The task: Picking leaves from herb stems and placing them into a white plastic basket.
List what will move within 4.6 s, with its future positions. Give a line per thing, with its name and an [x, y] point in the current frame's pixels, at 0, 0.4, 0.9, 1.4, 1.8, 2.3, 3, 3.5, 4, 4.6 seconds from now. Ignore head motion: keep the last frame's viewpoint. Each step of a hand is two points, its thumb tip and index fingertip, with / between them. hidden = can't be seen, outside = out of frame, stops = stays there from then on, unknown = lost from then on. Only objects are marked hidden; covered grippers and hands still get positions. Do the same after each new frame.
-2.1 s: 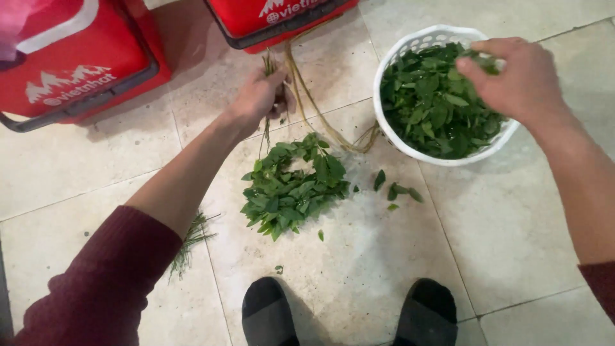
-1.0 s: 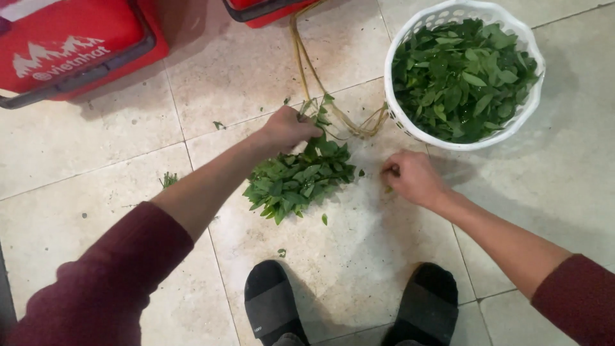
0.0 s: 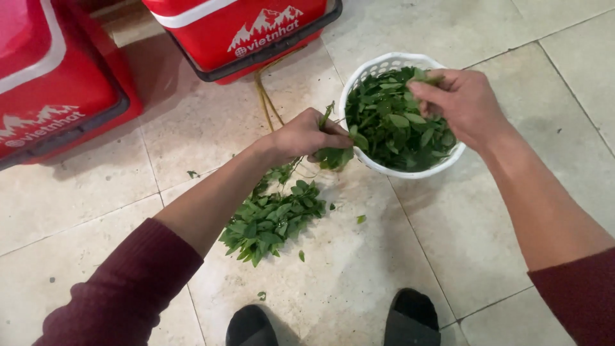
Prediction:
bundle of bare herb stems: [319, 127] [342, 137] [318, 107] [230, 143] [248, 161] [290, 134] [323, 114] [306, 108] [249, 152] [222, 148]
leafy herb sprig: [346, 146] [377, 128] [372, 140] hidden hidden hidden hidden hidden hidden hidden
leafy herb sprig: hidden hidden hidden [262, 177] [268, 167] [313, 156] [362, 120] [355, 137] hidden hidden
leafy herb sprig: hidden hidden hidden hidden hidden hidden hidden hidden [275, 172] [257, 152]
left hand: [352, 144]/[351, 142] [388, 117]/[382, 115] [356, 80]/[355, 94] [245, 125]/[252, 141] [262, 167]/[258, 167] [322, 155]/[318, 152] [360, 112]/[358, 116] [342, 85]/[342, 100] [270, 166]/[264, 163] [255, 146]/[235, 149]
right hand: [411, 89]/[416, 85] [382, 95]/[380, 98] [366, 123]/[363, 140] [409, 86]/[408, 85] [402, 100]/[401, 97] [319, 154]/[316, 128] [397, 90]/[383, 93] [356, 118]/[348, 131] [409, 88]/[408, 85] [403, 107]/[402, 97]

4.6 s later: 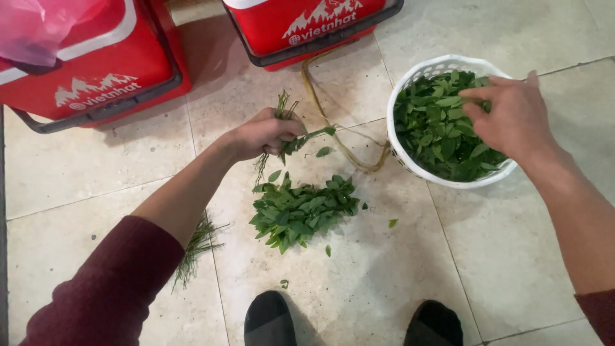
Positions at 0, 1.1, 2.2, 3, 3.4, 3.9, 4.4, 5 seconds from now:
bundle of bare herb stems: [274, 133] [352, 124] [266, 104] [314, 191] [317, 194] [321, 151] [341, 128] [349, 128]
leafy herb sprig: [307, 140] [388, 133] hidden hidden hidden hidden hidden hidden
leafy herb sprig: hidden hidden hidden [333, 188] [335, 188] [348, 174] [375, 147] [379, 159]
left hand: [305, 134]/[287, 134] [396, 123]/[383, 130] [277, 75]/[283, 89] [328, 212]/[320, 199] [323, 207]/[316, 208] [360, 168]/[356, 169] [387, 147]/[377, 137] [395, 151]/[390, 128]
right hand: [463, 112]/[462, 101] [458, 119]/[468, 92] [453, 102]/[471, 82] [343, 141]/[347, 140] [448, 123]/[450, 116] [360, 164]/[364, 167] [426, 119]/[422, 110] [472, 95]/[473, 92]

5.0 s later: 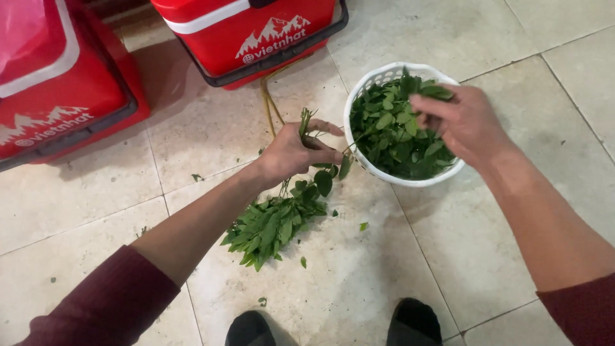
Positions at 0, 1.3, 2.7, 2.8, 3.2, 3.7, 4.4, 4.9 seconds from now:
bundle of bare herb stems: [300, 142] [358, 76] [262, 156] [270, 158] [303, 148] [311, 132] [357, 131] [328, 97]
leafy herb sprig: [332, 169] [423, 145] hidden hidden hidden hidden hidden hidden
leafy herb sprig: hidden hidden [307, 181] [310, 178] [334, 170] [341, 155] [392, 136] [391, 147]
left hand: [345, 160]/[340, 138] [390, 56]/[397, 70] [296, 176]/[291, 166] [307, 186]/[303, 162] [339, 170]/[341, 163] [351, 151]/[349, 145] [401, 117]/[391, 119] [356, 75]/[361, 88]
right hand: [410, 101]/[413, 98] [413, 116]/[417, 128] [321, 150]/[323, 139] [330, 142]/[332, 132] [340, 163]/[340, 137] [413, 110]/[411, 102] [397, 100]/[393, 100] [384, 120]/[382, 136]

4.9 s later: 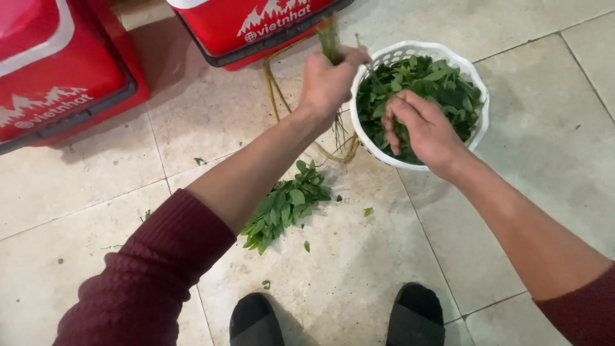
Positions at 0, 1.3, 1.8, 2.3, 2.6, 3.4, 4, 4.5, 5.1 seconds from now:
bundle of bare herb stems: [333, 77] [253, 151] [285, 132] [344, 110] [314, 98] [346, 105] [317, 85] [258, 131] [288, 163]
leafy herb sprig: hidden [282, 158] [311, 158] [358, 134] [332, 122] [389, 105] [375, 135] hidden hidden
left hand: [364, 53]/[368, 68] [274, 158]/[273, 161] [321, 134]/[319, 130] [369, 136]/[381, 92] [345, 114]/[350, 89] [385, 93]/[375, 71] [349, 71]/[353, 80] [267, 108]/[279, 119] [292, 168]/[293, 178]
right hand: [392, 101]/[389, 118] [423, 88]/[416, 76] [315, 155]/[316, 123] [376, 123]/[375, 117] [433, 73]/[424, 69] [423, 65]/[414, 67] [366, 112]/[361, 133] [420, 78]/[417, 63] [404, 94]/[400, 87]

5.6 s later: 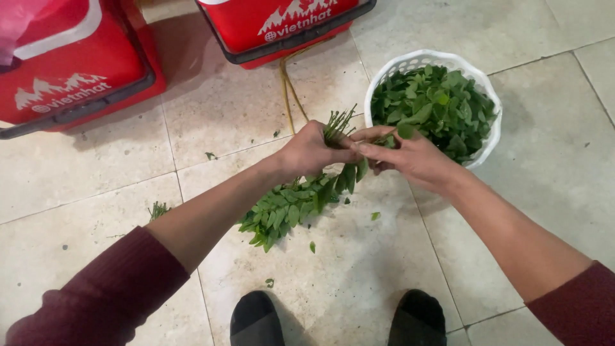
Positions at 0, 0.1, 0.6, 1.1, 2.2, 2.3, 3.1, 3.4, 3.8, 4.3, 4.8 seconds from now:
bundle of bare herb stems: [329, 136] [334, 132] [319, 127] [335, 104] [270, 135] [291, 182] [308, 145] [331, 125] [328, 121] [333, 111] [346, 112]
leafy herb sprig: [356, 165] [356, 167] [347, 163] [385, 140] hidden hidden hidden hidden hidden hidden hidden
leafy herb sprig: hidden hidden hidden hidden hidden [314, 183] [327, 163] [347, 162] [339, 154] [365, 145] [384, 137]
left hand: [362, 160]/[358, 157] [368, 156]/[362, 154] [351, 143]/[351, 145] [373, 107]/[375, 114] [282, 130]/[292, 146] [292, 188]/[300, 192] [326, 169]/[323, 165] [354, 162]/[352, 136] [341, 155]/[343, 136] [372, 131]/[365, 110] [390, 122]/[381, 96]
right hand: [356, 148]/[351, 138] [370, 145]/[368, 139] [438, 105]/[441, 78] [397, 98]/[384, 109] [430, 90]/[424, 82] [431, 95]/[430, 86] [338, 176]/[338, 142] [359, 141]/[357, 137] [417, 103]/[414, 101] [452, 100]/[442, 82] [406, 98]/[391, 96]

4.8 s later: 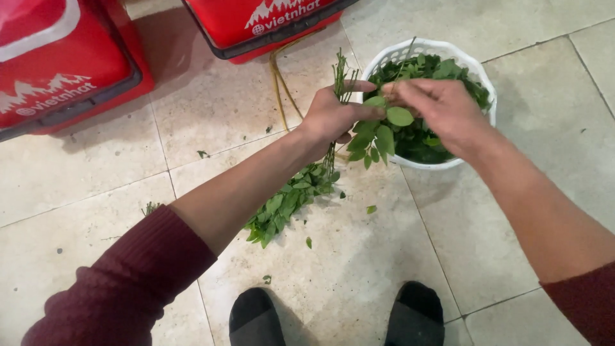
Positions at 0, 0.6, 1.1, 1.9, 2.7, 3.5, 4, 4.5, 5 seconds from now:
bundle of bare herb stems: [337, 106] [288, 87] [253, 106] [285, 141] [309, 119] [319, 101] [334, 102] [335, 91] [253, 61]
leafy herb sprig: [377, 130] [373, 152] hidden hidden hidden hidden hidden hidden hidden
leafy herb sprig: hidden hidden hidden [313, 171] [344, 142] [345, 132] [369, 123] [396, 125] hidden
left hand: [382, 115]/[372, 88] [318, 61]/[325, 73] [261, 75]/[271, 94] [310, 168]/[309, 161] [341, 147]/[340, 139] [351, 122]/[350, 125] [373, 107]/[373, 109] [382, 88]/[370, 100] [266, 33]/[282, 45]
right hand: [397, 89]/[382, 87] [362, 128]/[363, 149] [415, 77]/[421, 62] [332, 161]/[334, 162] [402, 92]/[376, 112] [435, 93]/[439, 62] [442, 96]/[441, 81] [390, 87]/[378, 98] [404, 110]/[396, 123]

